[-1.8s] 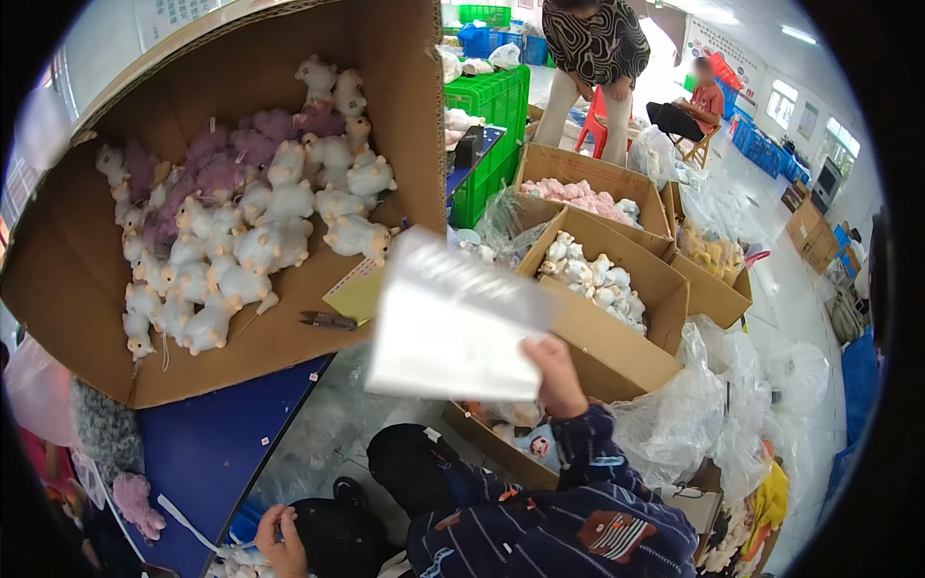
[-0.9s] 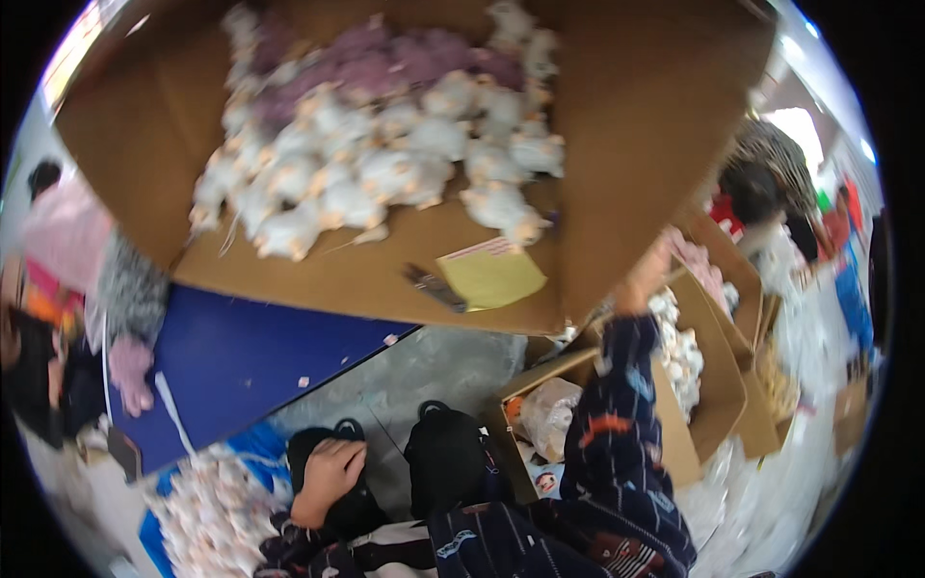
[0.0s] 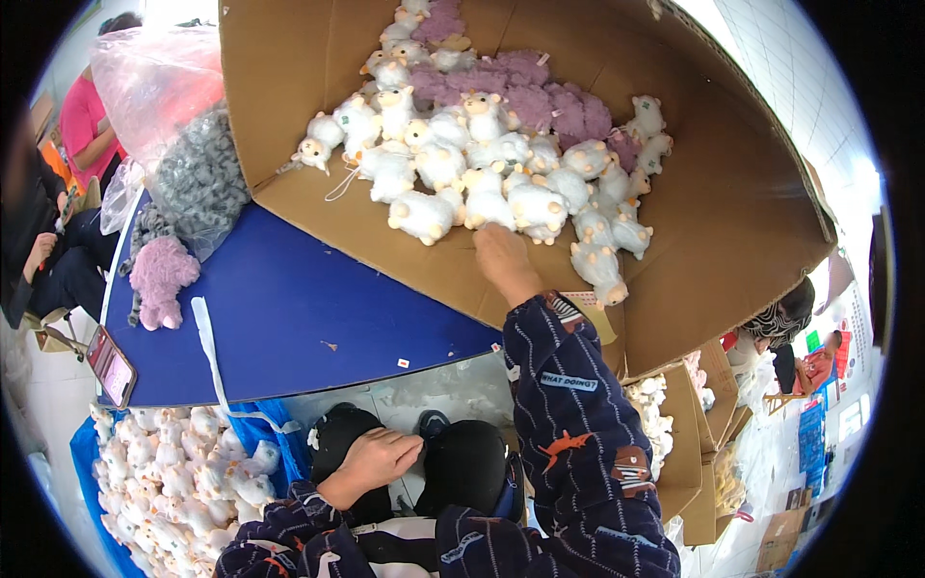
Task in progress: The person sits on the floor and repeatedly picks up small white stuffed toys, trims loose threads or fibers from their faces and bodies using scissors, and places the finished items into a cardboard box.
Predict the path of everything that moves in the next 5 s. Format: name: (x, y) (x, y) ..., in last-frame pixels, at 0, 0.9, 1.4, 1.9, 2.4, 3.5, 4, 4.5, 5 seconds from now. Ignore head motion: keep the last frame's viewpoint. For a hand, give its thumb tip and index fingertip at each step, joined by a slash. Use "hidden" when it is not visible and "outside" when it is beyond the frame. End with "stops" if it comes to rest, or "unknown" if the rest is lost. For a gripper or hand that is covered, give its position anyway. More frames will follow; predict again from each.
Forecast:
small wooden-handled awl: (486, 275) (461, 344) hidden hidden hidden hidden (422, 476) (423, 470) (424, 465)
white plush lamb: (421, 217) (407, 309) (404, 467) (398, 474) (387, 468) (394, 473) (369, 440) (357, 440) (350, 449)
left hand: (417, 449)/(418, 444) (349, 416)/(339, 378) (408, 486)/(417, 453) (405, 487)/(406, 461) (396, 488)/(398, 453) (399, 486)/(404, 465) (378, 451)/(386, 428) (350, 462)/(363, 413) (365, 463)/(354, 418)
right hand: (483, 245)/(481, 247) (441, 333)/(444, 321) (442, 431)/(433, 422) (414, 439)/(411, 439) (408, 488)/(394, 464) (408, 443)/(407, 444) (401, 468)/(403, 455) (405, 456)/(397, 437) (399, 459)/(401, 438)

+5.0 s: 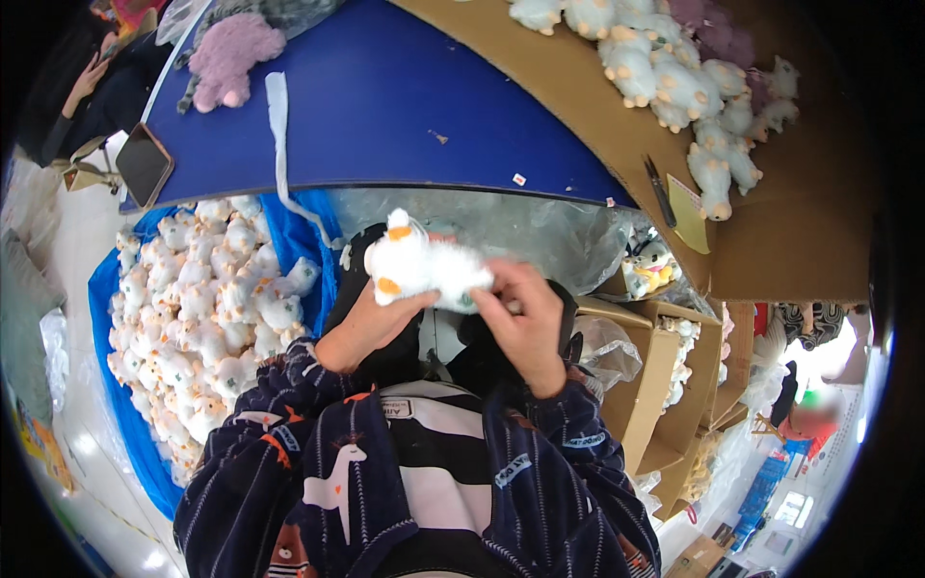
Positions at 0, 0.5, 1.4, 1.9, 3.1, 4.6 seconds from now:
white plush lamb: (679, 90) (683, 88) (679, 99) (494, 272) (454, 285) (449, 313)
left hand: (436, 292)/(435, 235) (153, 309)/(125, 280) (495, 251)/(506, 232) (477, 296)/(478, 259) (449, 283)/(465, 279) (442, 314)/(454, 285)
right hand: (478, 294)/(490, 269) (686, 115)/(700, 111) (679, 141)/(678, 141) (492, 309)/(491, 284) (466, 335)/(477, 315) (465, 313)/(465, 295)

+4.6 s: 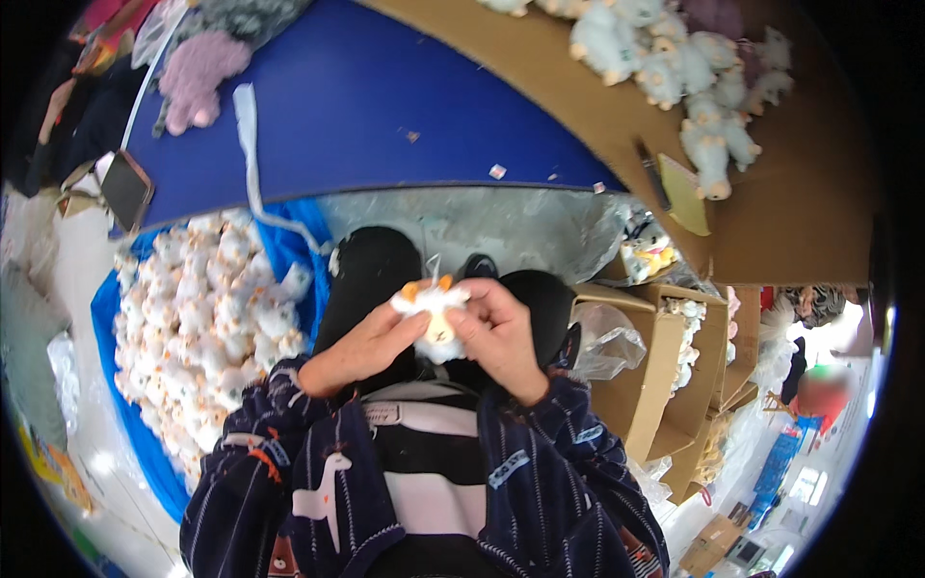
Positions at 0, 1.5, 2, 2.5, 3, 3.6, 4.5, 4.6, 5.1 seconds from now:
white plush lamb: (604, 43) (612, 64) (566, 82) (362, 302) (433, 310) (435, 297) (439, 327) (431, 313) (435, 286)
left hand: (428, 316)/(441, 285) (450, 293)/(468, 280) (374, 276)/(400, 257) (394, 317)/(384, 270) (429, 339)/(431, 284) (429, 320)/(435, 298) (438, 344)/(437, 305) (437, 331)/(433, 293) (442, 288)/(445, 263)
right hand: (451, 315)/(452, 295) (612, 68)/(623, 52) (579, 113)/(607, 70) (465, 301)/(461, 257) (463, 310)/(457, 282) (478, 320)/(471, 304) (523, 233)/(518, 231) (507, 275)/(507, 259) (448, 339)/(459, 309)

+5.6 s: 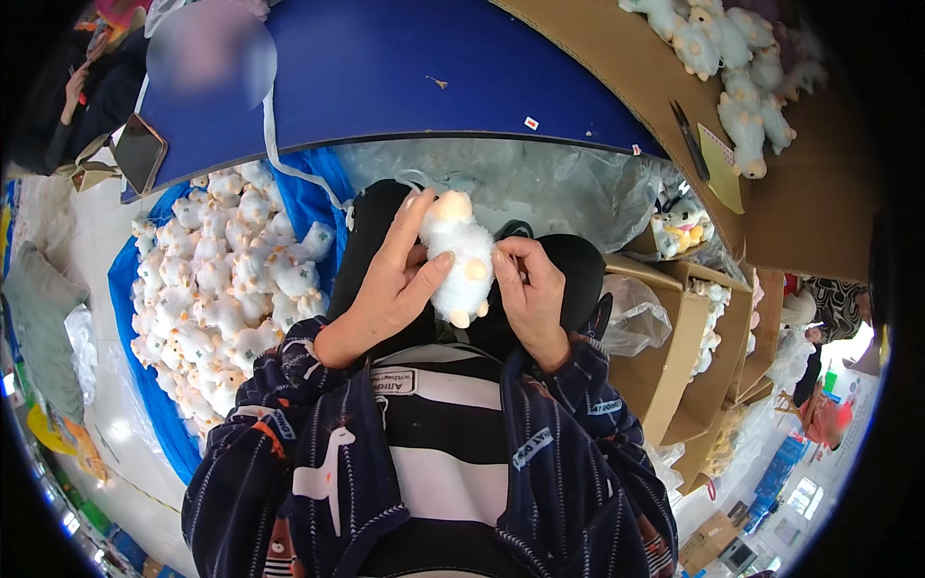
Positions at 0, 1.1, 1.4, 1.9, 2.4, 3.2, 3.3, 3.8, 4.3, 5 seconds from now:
white plush lamb: (458, 257) (467, 244) (469, 243) (466, 233) (465, 245) (474, 225) (481, 221) (489, 212) (482, 213) (483, 227)
black thread snips: (691, 142) (691, 142) (691, 142) (691, 142) (691, 142) (676, 127) (677, 131) (673, 131) (655, 173) (576, 218)
left hand: (451, 270)/(429, 197) (456, 227)/(474, 212) (455, 226)/(472, 210) (467, 247)/(475, 217) (461, 249)/(471, 220) (459, 207)/(475, 182) (464, 205)/(480, 180) (478, 201)/(492, 175) (474, 202)/(485, 175) (469, 205)/(482, 182)
right hand: (493, 257)/(499, 248) (507, 253)/(504, 257) (475, 285)/(483, 265) (485, 260)/(494, 250) (495, 268)/(501, 249) (683, 153)/(686, 144) (683, 153)/(686, 143) (683, 155)/(684, 148) (650, 201)/(657, 165) (591, 225)/(597, 196)

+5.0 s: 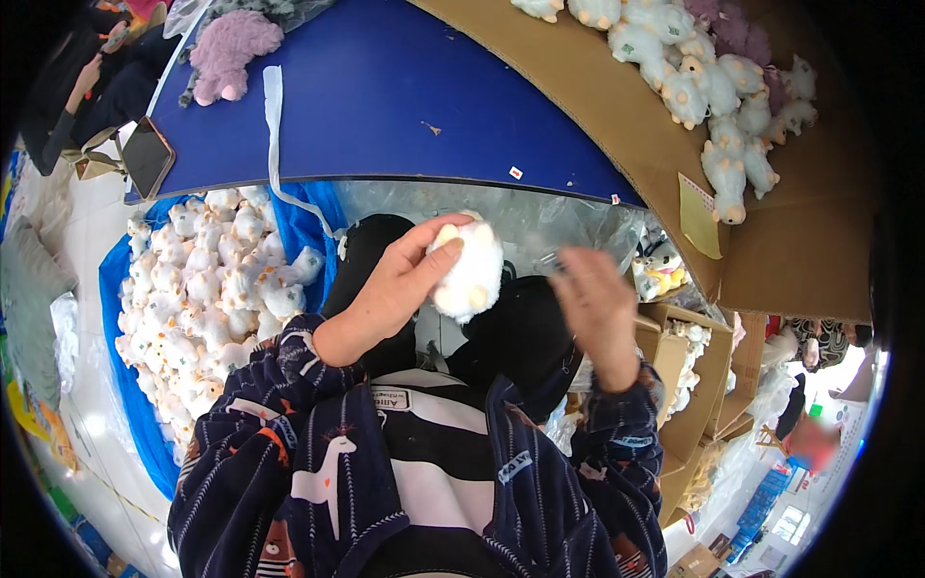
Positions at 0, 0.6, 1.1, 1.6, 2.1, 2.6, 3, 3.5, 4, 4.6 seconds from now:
small wooden-handled awl: hidden hidden hidden hidden hidden hidden hidden (511, 323) (485, 346) hidden
white plush lamb: (465, 267) (453, 249) (301, 255) hidden hidden hidden hidden hidden hidden hidden
white plush lamb: (684, 98) (684, 98) (684, 98) (682, 98) (477, 233) (463, 285) (461, 286) (451, 286) (451, 315) (457, 324)
black thread snips: (554, 263) (679, 190) stops
left hand: (453, 246)/(468, 225) (423, 220)/(453, 220) (293, 285)/(293, 240) (367, 278)/(373, 239) (463, 242)/(481, 205) (454, 314)/(456, 263) (452, 310)/(454, 264) (441, 311)/(448, 261) (447, 344)/(457, 296) (445, 352)/(460, 330)
right hand: (568, 270)/(575, 243) (538, 277)/(551, 255) (530, 211)/(531, 200) (678, 109)/(705, 90) (520, 280)/(495, 271) (503, 269)/(490, 261) (496, 291)/(507, 267) (480, 309)/(492, 296) (459, 341)/(467, 335) (470, 358)/(475, 357)

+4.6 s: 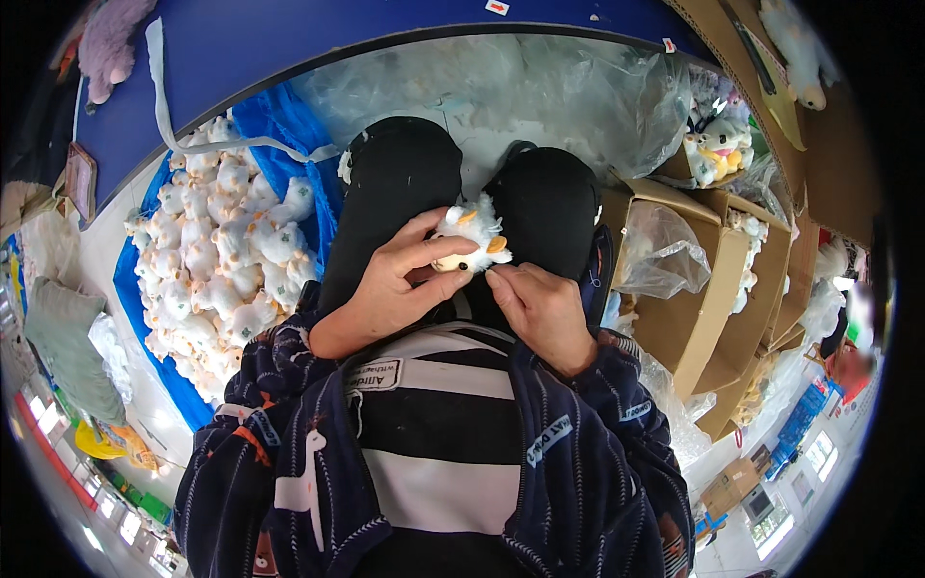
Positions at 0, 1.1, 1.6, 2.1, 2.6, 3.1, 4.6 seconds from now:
left hand: (457, 280)/(473, 248) (462, 266)/(478, 252) (463, 257)/(478, 245) (467, 255)/(482, 244) (466, 269)/(481, 249) (468, 284)/(484, 259) (468, 273)/(483, 254)

